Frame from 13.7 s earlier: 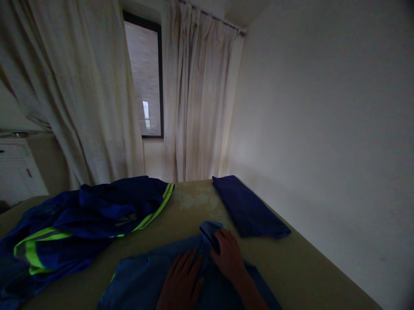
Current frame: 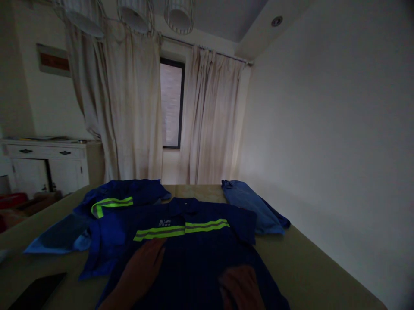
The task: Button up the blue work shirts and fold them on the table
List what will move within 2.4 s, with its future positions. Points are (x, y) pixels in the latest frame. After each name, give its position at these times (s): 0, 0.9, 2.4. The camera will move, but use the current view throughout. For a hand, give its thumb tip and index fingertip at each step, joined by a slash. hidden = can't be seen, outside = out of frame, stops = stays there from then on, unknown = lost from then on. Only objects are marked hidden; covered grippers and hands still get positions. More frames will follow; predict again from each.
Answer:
dark blue work shirt with reflective stripes: (188, 257) (181, 246) (183, 250)
left hand: (159, 253)/(164, 243) (155, 244)/(152, 232) (111, 230)/(94, 230)

